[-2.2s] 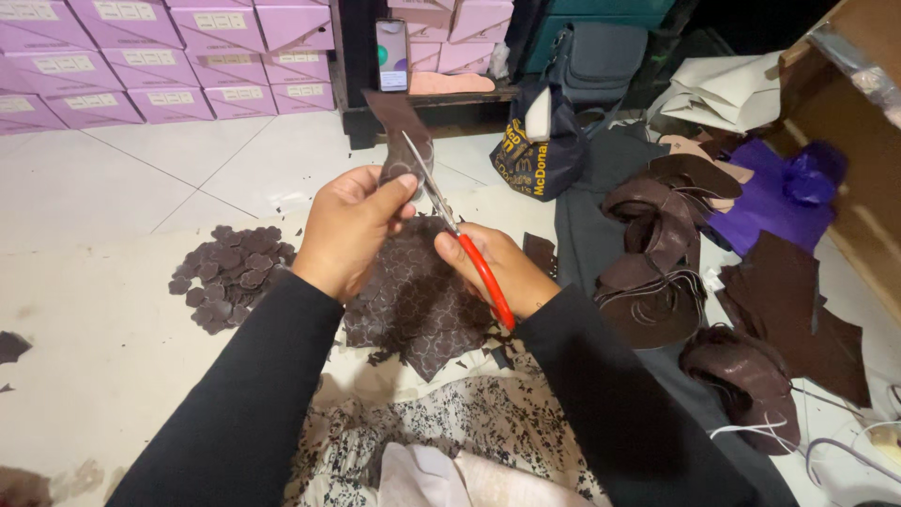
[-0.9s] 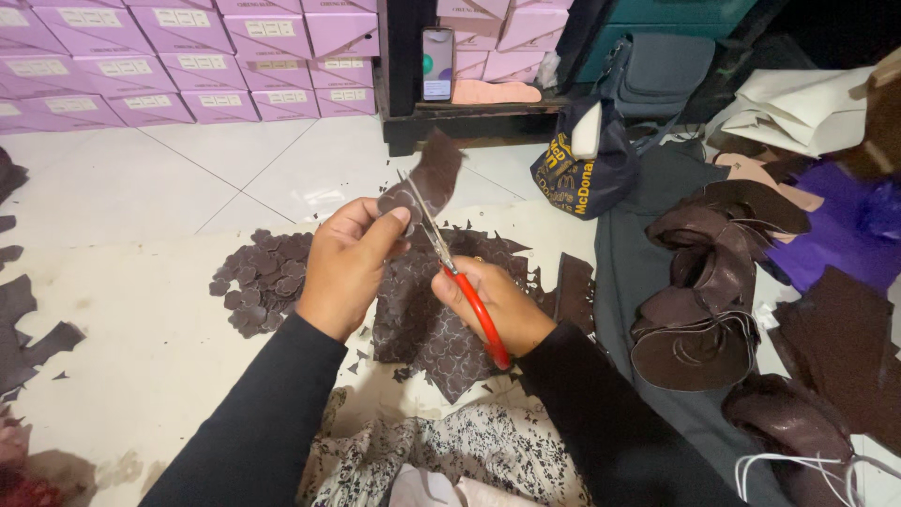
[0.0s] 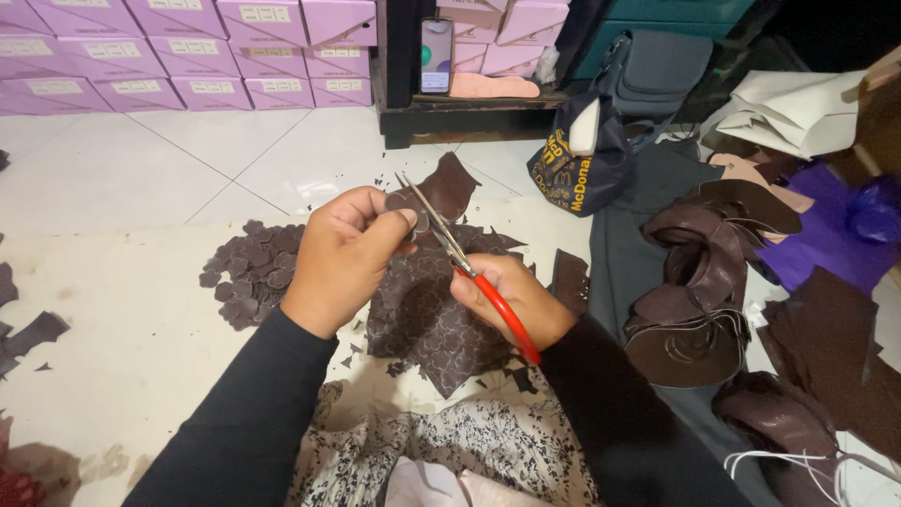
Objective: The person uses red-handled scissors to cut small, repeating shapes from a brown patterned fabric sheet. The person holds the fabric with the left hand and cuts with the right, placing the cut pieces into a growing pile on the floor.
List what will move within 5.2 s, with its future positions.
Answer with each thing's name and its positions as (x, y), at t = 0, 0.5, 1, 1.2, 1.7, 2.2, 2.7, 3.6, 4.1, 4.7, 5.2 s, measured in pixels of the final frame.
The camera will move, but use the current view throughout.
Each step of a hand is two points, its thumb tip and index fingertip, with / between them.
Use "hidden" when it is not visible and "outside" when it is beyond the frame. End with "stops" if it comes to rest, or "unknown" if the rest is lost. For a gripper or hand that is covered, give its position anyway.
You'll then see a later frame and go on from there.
brown flower-patterned fabric strip: (441, 193) (443, 205) (438, 203) (448, 189) (456, 201) (459, 182) (453, 192) (445, 202) (448, 199) (427, 210) (435, 219)
left hand: (408, 213)/(402, 232) (409, 220)/(413, 229) (419, 223)/(425, 226) (422, 221)/(429, 224) (432, 227)/(440, 230) (437, 222)/(445, 221) (436, 221)/(445, 221) (426, 225)/(437, 227) (427, 224)/(436, 230) (422, 225)/(428, 223) (424, 217)/(430, 225)
right hand: (453, 283)/(467, 301) (452, 292)/(466, 305) (456, 292)/(464, 307) (455, 289)/(462, 304) (461, 291)/(461, 303) (457, 281)/(438, 271) (456, 284)/(449, 289) (447, 296)/(460, 301) stops

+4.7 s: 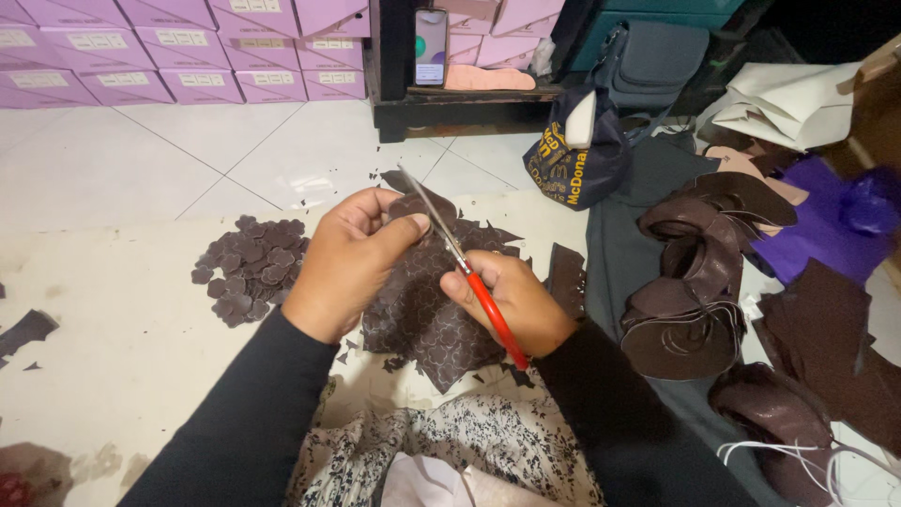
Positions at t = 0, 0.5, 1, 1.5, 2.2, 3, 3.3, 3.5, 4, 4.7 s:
brown flower-patterned fabric strip: (422, 203) (431, 212) (442, 210) hidden hidden hidden hidden hidden hidden hidden
left hand: (418, 218)/(424, 216) (419, 210)/(426, 219) (411, 210)/(413, 222) (419, 204)/(431, 203) (417, 210)/(425, 213) (400, 204)/(422, 194) (409, 207)/(427, 202) (407, 207)/(425, 203) (404, 199)/(426, 199) (414, 207)/(434, 208)

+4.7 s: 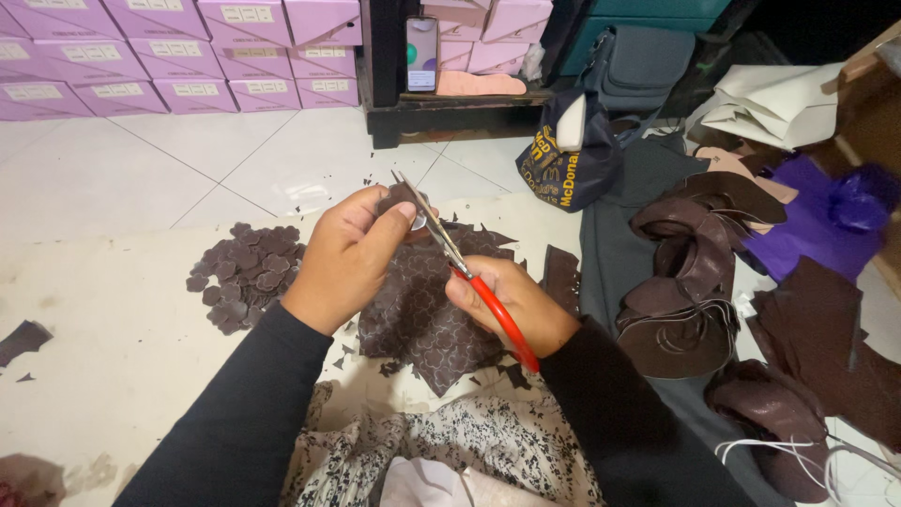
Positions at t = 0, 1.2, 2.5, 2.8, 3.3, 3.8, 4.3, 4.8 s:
red-handled scissors: (467, 273) (467, 269) (539, 220) (512, 216) (525, 211) (502, 208) (523, 210) (509, 226)
brown flower-patterned fabric strip: hidden hidden (468, 231) (469, 251) (485, 241) (453, 242) (428, 227) (410, 225)
small brown flower cutout: (403, 206) (418, 217) (420, 219) (411, 199) (230, 230) hidden hidden hidden
left hand: (407, 210)/(427, 212) (422, 221)/(434, 234) (413, 216)/(438, 222) (404, 194)/(421, 205) (252, 194)/(177, 198) (430, 259)/(431, 238) (391, 232)/(419, 208) (425, 241)/(446, 223)
right hand: (449, 286)/(464, 303) (454, 278)/(459, 305) (483, 250)/(505, 228) (476, 253)/(487, 234) (491, 232)/(508, 226) (465, 236)/(471, 227) (491, 223)/(483, 228) (457, 261)/(479, 248)

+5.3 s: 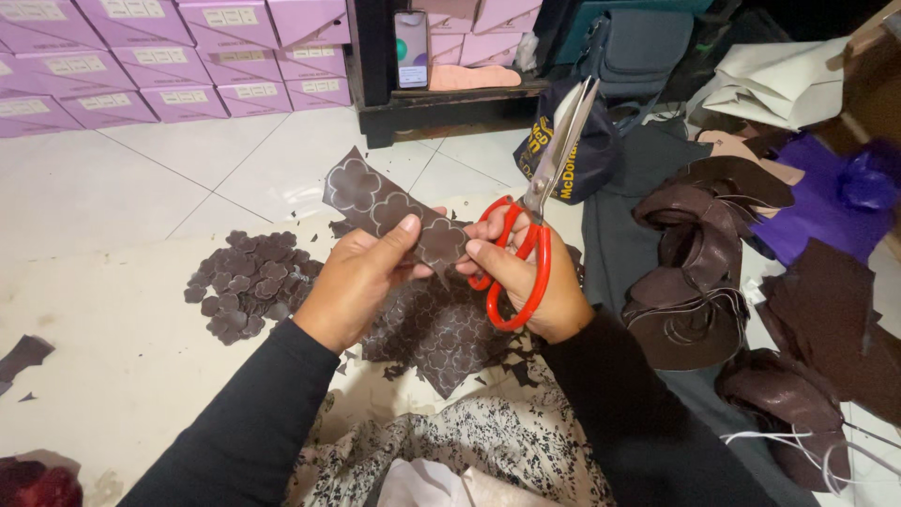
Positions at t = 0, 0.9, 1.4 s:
red-handled scissors: (532, 211) (441, 282) (451, 271)
brown flower-patterned fabric strip: (393, 213) (317, 208) (327, 207)
left hand: (413, 223)/(440, 227) (371, 199)/(377, 206) (393, 206)/(394, 204)
right hand: (476, 243)/(489, 235) (410, 316)/(427, 306) (422, 298)/(436, 293)

